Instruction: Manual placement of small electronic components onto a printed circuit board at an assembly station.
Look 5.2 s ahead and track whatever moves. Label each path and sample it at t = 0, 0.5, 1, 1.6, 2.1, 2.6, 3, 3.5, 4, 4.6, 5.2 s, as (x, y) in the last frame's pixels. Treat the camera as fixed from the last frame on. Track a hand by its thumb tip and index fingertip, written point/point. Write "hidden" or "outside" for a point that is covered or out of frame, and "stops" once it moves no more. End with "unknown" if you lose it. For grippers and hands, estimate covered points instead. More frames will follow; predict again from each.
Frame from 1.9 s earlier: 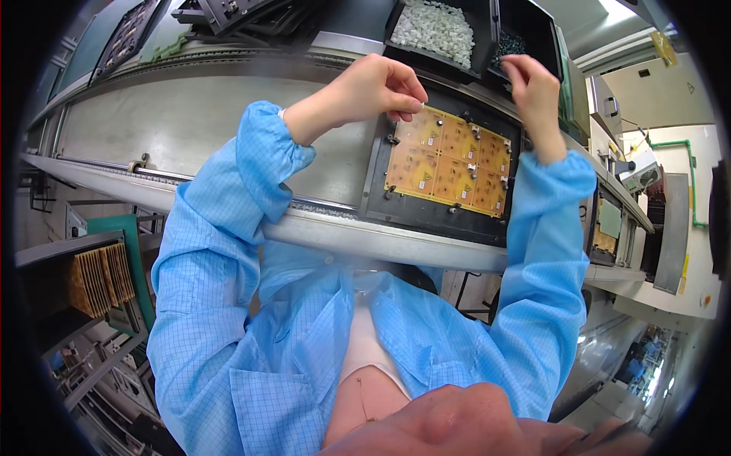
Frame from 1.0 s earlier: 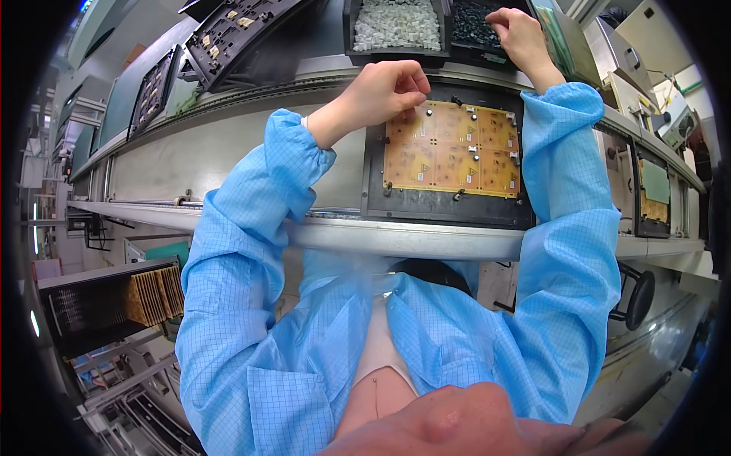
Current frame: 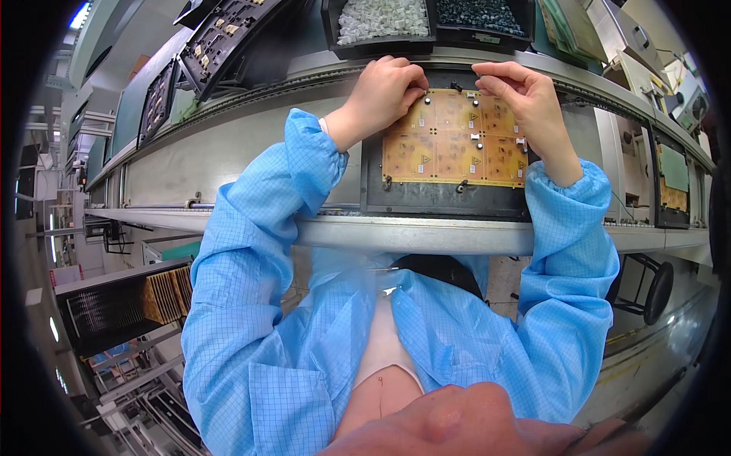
small white connector: (425, 91) (431, 94) (437, 96) (460, 91) stops
small dark capacitor: (476, 71) (475, 80) (481, 82) (497, 114) (483, 129) (480, 142) (478, 139) (472, 138) (464, 142) stops
small white connector: hidden hidden hidden hidden hidden hidden (437, 36) (441, 66) (468, 119) (465, 128) (461, 133)
left hand: (416, 94)/(422, 84) (426, 95)/(425, 87) (434, 93)/(432, 91) (423, 27)/(418, 23) (440, 8)/(435, 8) (447, 21)/(450, 17) (455, 39)/(460, 35) (465, 67)/(467, 61) (474, 124)/(484, 114) (459, 124)/(462, 117) (379, 124)/(378, 119)
right hand: (484, 80)/(475, 66) (483, 87)/(474, 75) (490, 91)/(482, 80) (517, 118)/(506, 108) (509, 128)/(506, 116) (514, 139)/(511, 123) (514, 137)/(508, 124) (502, 136)/(496, 121) (527, 123)/(525, 103) (531, 122)/(532, 107) (568, 125)/(568, 125)

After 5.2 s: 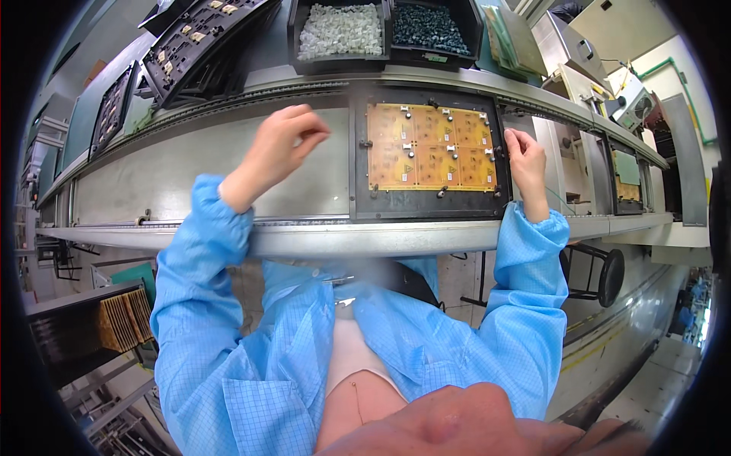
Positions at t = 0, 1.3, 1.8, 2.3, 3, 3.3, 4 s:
green cover plate: (138, 115) (199, 81) (322, 37) (400, 126) (411, 129) (418, 131) (435, 174)
left hand: (323, 138)/(323, 132) (201, 63)/(182, 72) (262, 109)/(279, 20) (341, 155)/(382, 103) (356, 158)/(394, 109) (364, 162)/(398, 111) (370, 218)/(407, 161)
right hand: (507, 131)/(507, 131) (499, 138)/(494, 137) (472, 129)/(466, 130) (456, 125)/(450, 127) (464, 129)/(461, 130) (472, 129)/(469, 130) (428, 114)/(425, 109)

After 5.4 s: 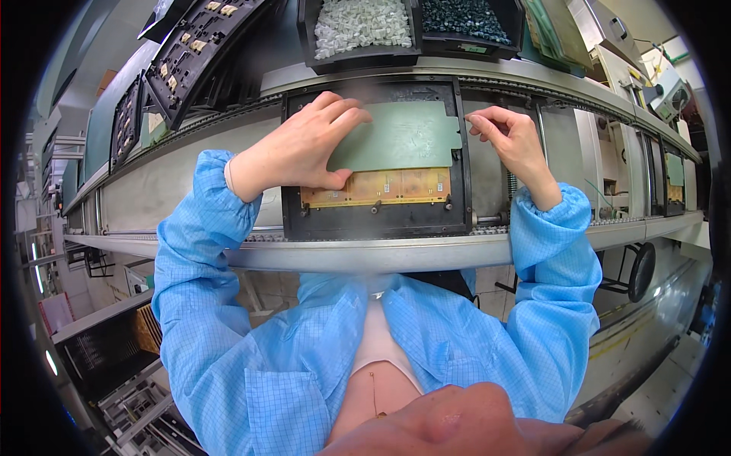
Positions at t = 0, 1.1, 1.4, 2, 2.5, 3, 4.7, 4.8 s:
green cover plate: (392, 137) (410, 94) (386, 127) (375, 140) (378, 144) (403, 138) (406, 136) (407, 133)
left hand: (340, 169)/(368, 120) (337, 148)/(334, 140) (333, 159)/(335, 152) (319, 157)/(326, 136) (362, 171)/(374, 111) (350, 172)/(358, 114) (370, 179)/(374, 115) (375, 173)/(378, 112)
right hand: (474, 119)/(469, 118) (448, 136)/(439, 63) (433, 161)/(417, 90) (419, 174)/(407, 107) (417, 180)/(404, 106) (467, 159)/(482, 91) (495, 158)/(498, 124) (499, 152)/(502, 117)

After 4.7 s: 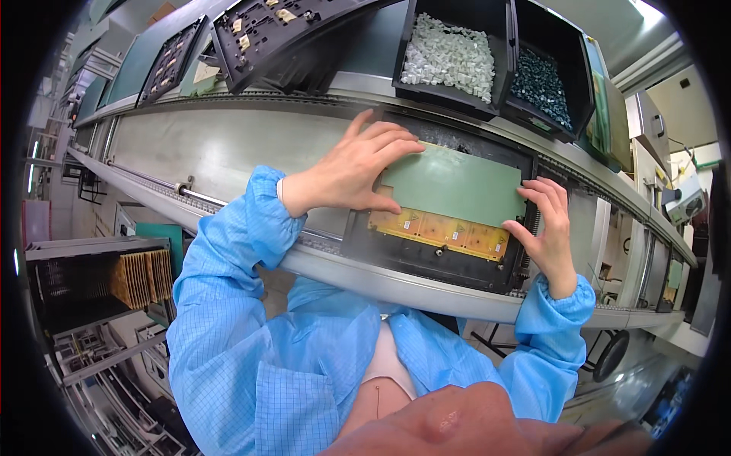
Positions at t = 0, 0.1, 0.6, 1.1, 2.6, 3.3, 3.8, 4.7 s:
yellow circuit board panel: (441, 219) (441, 219) (441, 219) (482, 243) (592, 271) stops
black board carrier tray: (442, 203) (442, 203) (442, 203) (461, 215) (595, 264) stops
green cover plate: (451, 185) (448, 181) (449, 185) (455, 215) (602, 253) stops
black board carrier tray: (286, 25) (286, 25) (286, 25) (286, 25) (281, 122) (370, 294) (381, 316) (418, 221)
left hand: (394, 207)/(419, 149) (400, 204)/(424, 148) (408, 204)/(434, 149) (396, 157)/(397, 138) (241, 204)/(231, 165) (271, 200)/(284, 184) (287, 230)/(303, 220) (323, 200)/(340, 165)
right hand: (512, 223)/(525, 193) (517, 218)/(530, 188) (522, 219)/(534, 191) (405, 264)/(398, 226) (425, 123)/(417, 117) (502, 185)/(492, 165) (484, 220)/(472, 205) (516, 190)/(503, 189)

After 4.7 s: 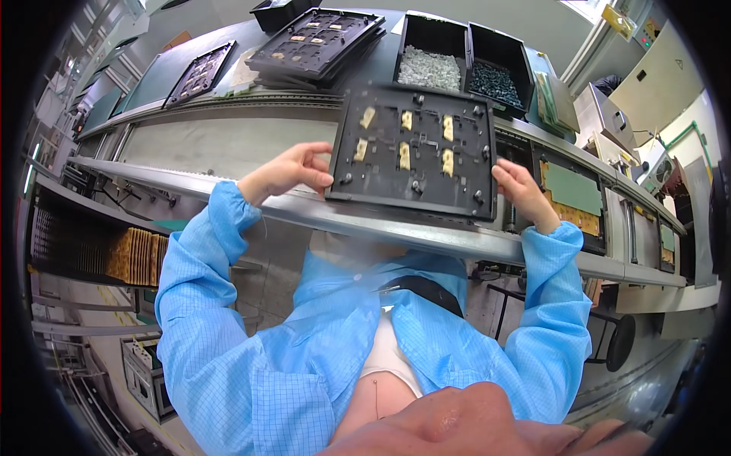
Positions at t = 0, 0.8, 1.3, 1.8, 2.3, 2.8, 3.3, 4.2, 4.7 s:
yellow circuit board panel: hidden hidden hidden (132, 239) (168, 232) (425, 125) (431, 154) (427, 157) (428, 150)
left hand: (330, 179)/(344, 158) (330, 188)/(341, 166) (279, 158)/(274, 142) (146, 242)/(132, 245) (199, 256)/(194, 241) (380, 222)/(385, 207) (331, 182)/(343, 173) (382, 170)/(390, 149) (359, 189)/(360, 181)
right hand: (494, 169)/(483, 173) (480, 193)/(473, 201) (519, 177)/(509, 177) (499, 123)/(492, 120) (381, 176)/(372, 166) (469, 103)/(457, 89) (447, 127)/(440, 124) (469, 176)/(468, 165) (493, 223)/(494, 213)

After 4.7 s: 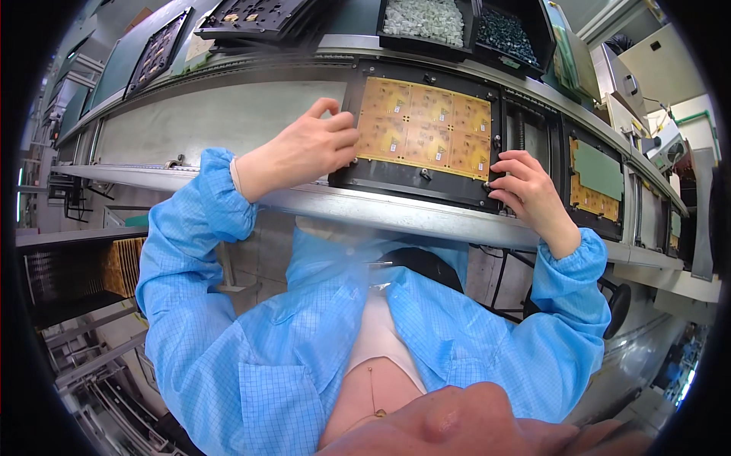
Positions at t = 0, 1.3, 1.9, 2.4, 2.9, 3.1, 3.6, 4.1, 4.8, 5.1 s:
small white connector: hidden hidden hidden hidden hidden hidden (432, 19) (415, 41) (407, 89) (426, 92)
left hand: (343, 163)/(343, 154) (435, 172)/(409, 171) (356, 72)/(367, 68) (371, 80)/(367, 79) (401, 56)/(400, 54) (421, 30)/(421, 28) (425, 25)/(423, 22) (410, 47)/(412, 48) (403, 86)/(407, 83) (421, 89)/(423, 86)
right hand: (497, 196)/(499, 185) (498, 103)/(503, 102) (474, 92)/(476, 85) (439, 82)/(436, 81) (446, 92)/(440, 87) (491, 96)/(489, 87) (488, 129)/(486, 120) (491, 15)/(498, 15) (480, 28)/(477, 26) (487, 32)/(486, 28)

